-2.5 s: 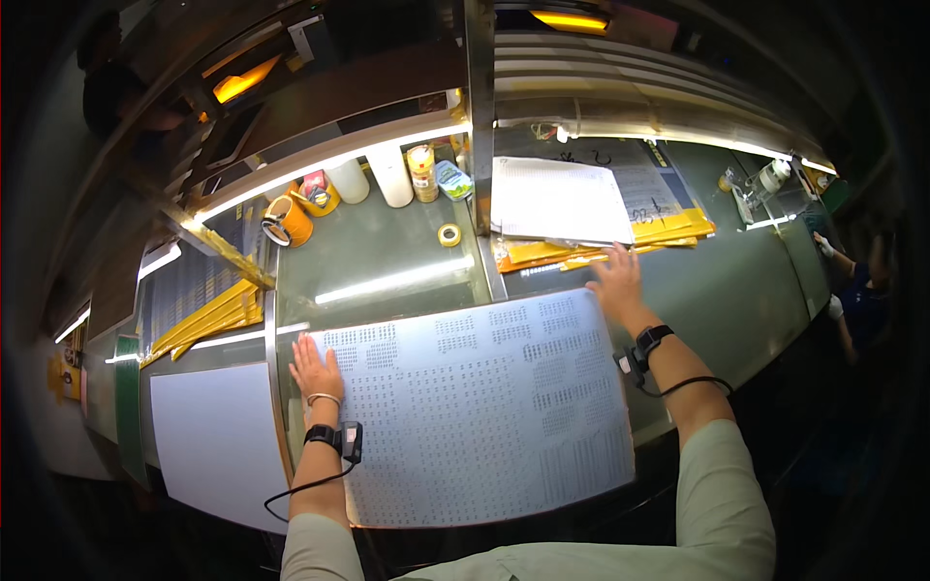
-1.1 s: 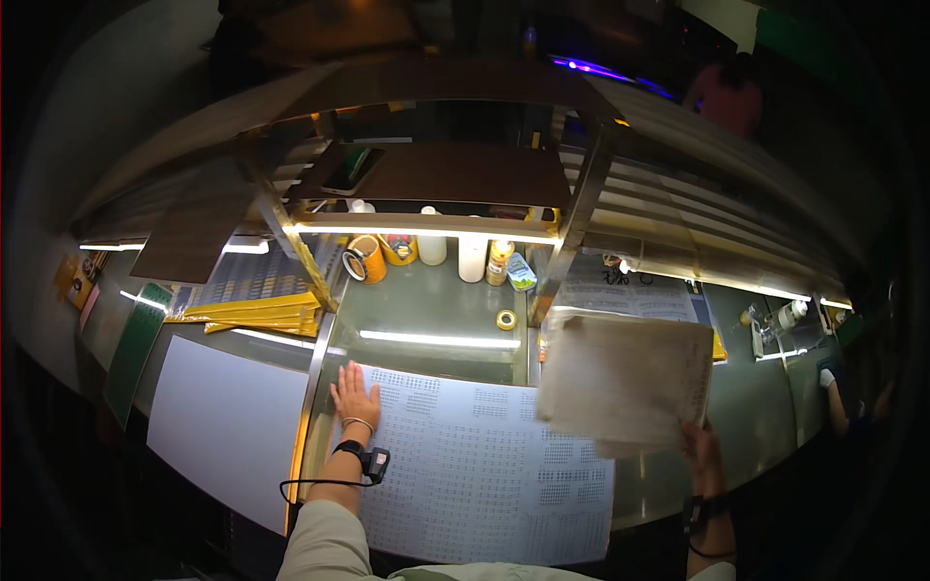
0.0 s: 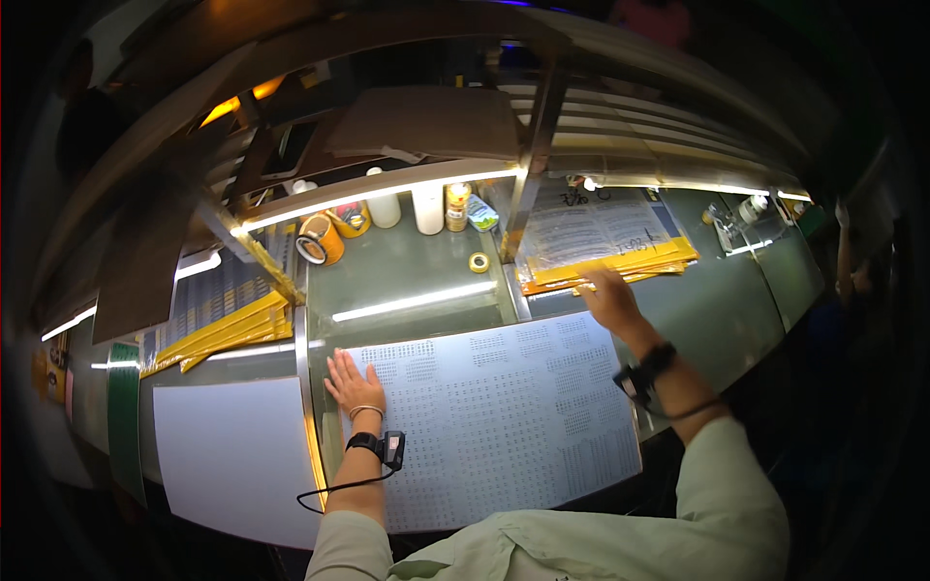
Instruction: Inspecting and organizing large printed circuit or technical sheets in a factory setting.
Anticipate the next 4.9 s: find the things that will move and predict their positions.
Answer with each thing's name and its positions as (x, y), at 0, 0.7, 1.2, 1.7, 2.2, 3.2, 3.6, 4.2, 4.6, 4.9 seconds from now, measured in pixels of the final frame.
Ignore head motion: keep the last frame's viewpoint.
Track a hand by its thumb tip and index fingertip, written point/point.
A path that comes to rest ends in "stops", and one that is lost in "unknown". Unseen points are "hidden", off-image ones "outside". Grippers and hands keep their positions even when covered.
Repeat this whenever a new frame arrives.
large pale circuit panel with grid pattern: (487, 421) (487, 421) (487, 421) (484, 428) (480, 428) (413, 478) stops
large plain pale circuit panel: (235, 458) (235, 458) (235, 458) (235, 458) (235, 458) (253, 478) (217, 501) (243, 497) (242, 498) (240, 504)
transparent printed film: hidden hidden hidden hidden hidden hidden (214, 508) (239, 505) stops
left hand: (369, 368)/(343, 352) (358, 364)/(336, 347) (361, 472)/(336, 455) (352, 517)/(362, 518) (450, 520)/(467, 495) (331, 532)/(339, 532) outside/(336, 580) (261, 539)/(266, 519) (280, 534)/(287, 514) (275, 548)/(280, 525)
right hand: (586, 289)/(585, 273) (634, 462)/(639, 467) (643, 471)/(654, 460) (573, 484)/(554, 480) (641, 305)/(634, 275) (389, 458)/(388, 455) (255, 515)/(246, 502) (336, 513)/(312, 532) (372, 558)/(356, 553) (363, 569)/(359, 570)

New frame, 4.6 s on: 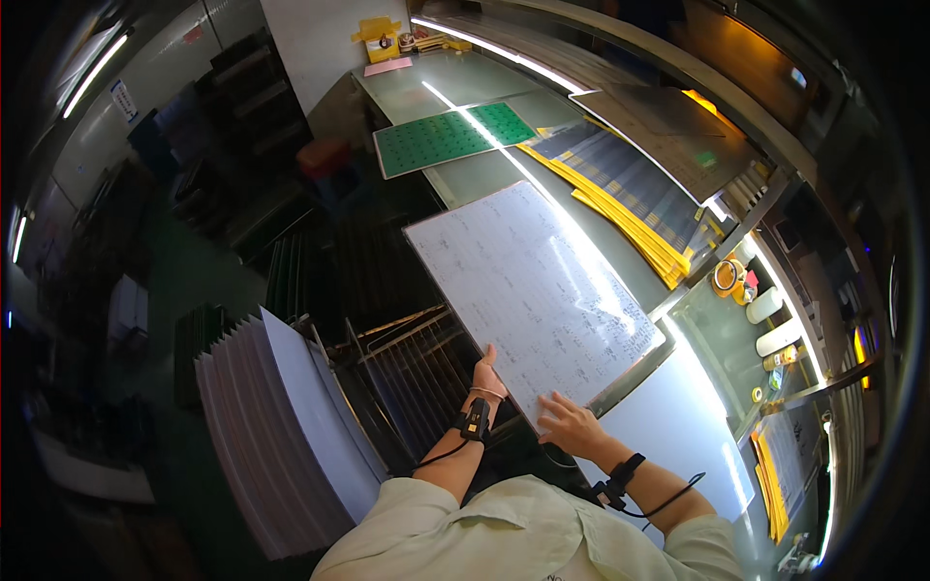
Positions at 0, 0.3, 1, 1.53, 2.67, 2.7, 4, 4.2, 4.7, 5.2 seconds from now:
left hand: (491, 342)/(513, 342) (477, 341)/(503, 340) (469, 345)/(510, 337) (508, 348)/(506, 348) (501, 340)/(497, 343) (500, 340)/(496, 344) (478, 349)/(476, 350) (479, 349)/(480, 349) (495, 342)/(492, 348) (500, 341)/(501, 342)
right hand: (545, 439)/(548, 424) (537, 438)/(536, 435) (529, 405)/(533, 391) (531, 410)/(540, 400) (546, 425)/(546, 421) (545, 425)/(544, 423) (635, 352)/(644, 349) (635, 344)/(642, 345) (631, 201)/(636, 223) (602, 374)/(595, 376)

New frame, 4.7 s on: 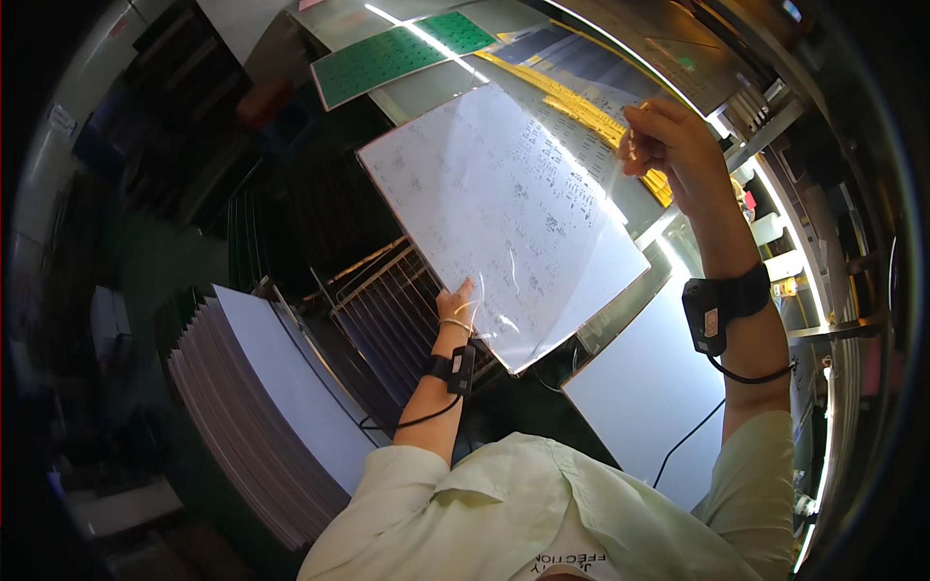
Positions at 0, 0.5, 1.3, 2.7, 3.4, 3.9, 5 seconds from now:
transparent printed film: (501, 211) (500, 225) (507, 220) (505, 214) (509, 193) (507, 189) (619, 138)
left hand: (469, 277)/(467, 282) (474, 276)/(476, 275) (486, 276)/(486, 277) (546, 330)/(549, 331) (539, 337)/(540, 335) (447, 238)/(454, 249) (449, 226)/(444, 243)
right hand: (630, 108)/(638, 136) (595, 306)/(586, 306) (536, 363)/(538, 373) (548, 355)/(552, 348) (569, 318)/(571, 320) (595, 307)/(590, 301) (752, 171)/(746, 164)

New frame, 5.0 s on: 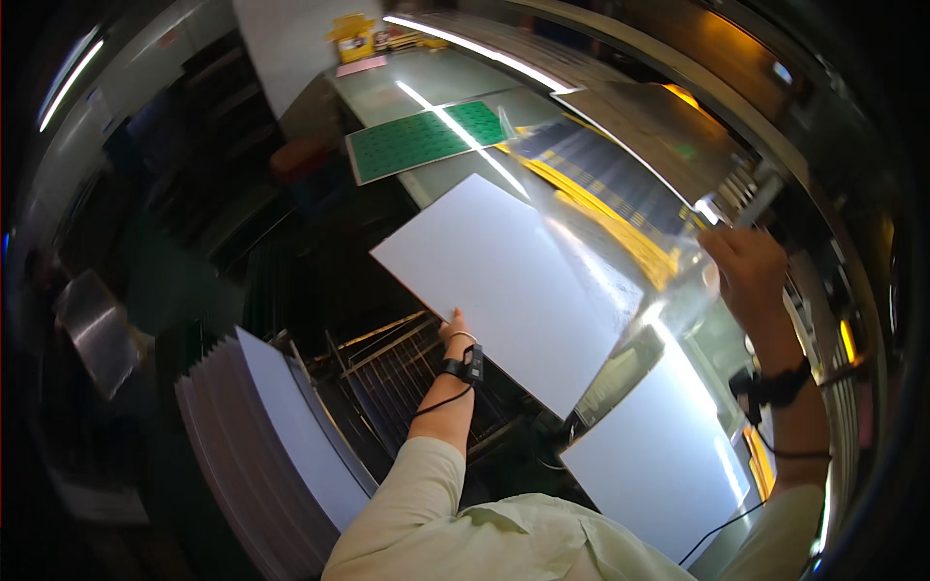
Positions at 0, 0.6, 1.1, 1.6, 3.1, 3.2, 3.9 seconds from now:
large plain pale circuit panel: (506, 288) (532, 283) stops
transparent printed film: (610, 232) (705, 420) (664, 477) (676, 495) (659, 479) (656, 475) (652, 468)
left hand: (458, 307)/(452, 322) (505, 320)/(546, 352) (581, 372)/(580, 369) (641, 370)/(642, 369) (628, 355)/(617, 359) (633, 353)/(623, 357) (639, 353)/(653, 336)
right hand: (718, 248)/(712, 243) (791, 545)/(787, 539) outside outside outside stops

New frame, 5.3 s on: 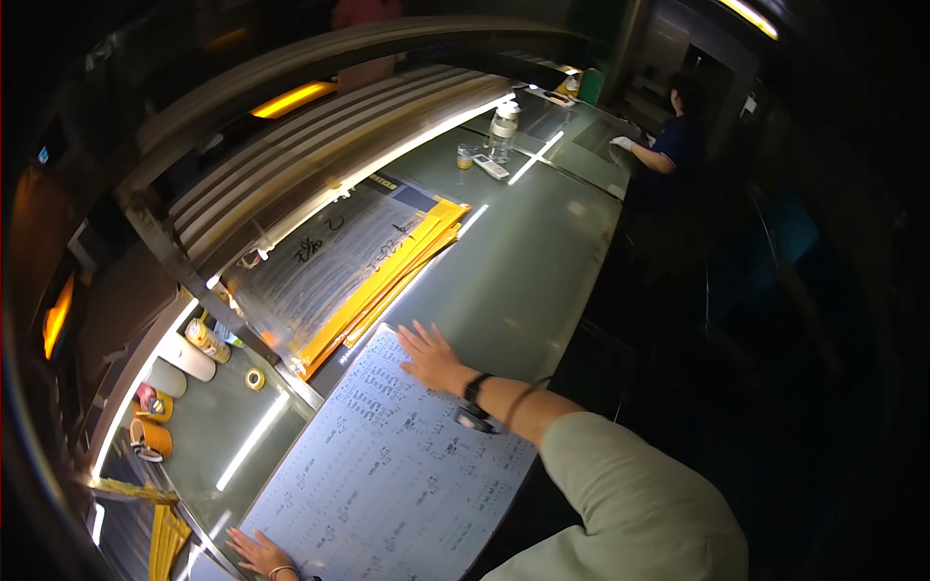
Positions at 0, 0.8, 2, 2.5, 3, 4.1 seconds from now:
large pale circuit panel with grid pattern: (385, 472) (375, 475) (348, 427) hidden hidden hidden
large plain pale circuit panel: (208, 566) (208, 566) (208, 566) (208, 566) outside hidden
transparent printed film: (385, 472) (382, 482) (349, 461) hidden hidden hidden
left hand: (254, 535)/(231, 530) outside outside unknown
right hand: (407, 366)/(404, 335) (526, 427)/(530, 431) (586, 391)/(565, 383) (102, 416)/(88, 383) unknown

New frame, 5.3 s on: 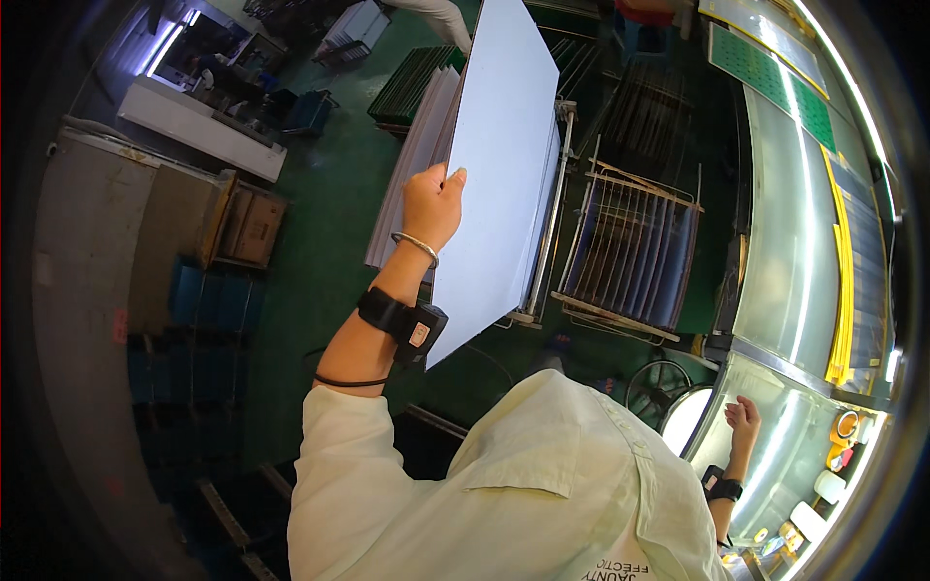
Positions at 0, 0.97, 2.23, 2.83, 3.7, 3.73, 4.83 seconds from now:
large plain pale circuit panel: (497, 182) (499, 177) (498, 176) (498, 165) (517, 168) stops
left hand: (461, 172)/(451, 189) (456, 169)/(442, 189) (456, 162)/(442, 181) (465, 154)/(449, 173) (493, 142)/(478, 151) stops
right hand: (741, 403)/(738, 398) (739, 405)/(735, 400) (733, 403)/(730, 397) (732, 404)/(729, 397) (726, 415)/(723, 409) (726, 416)/(722, 410) (721, 422)/(719, 416)

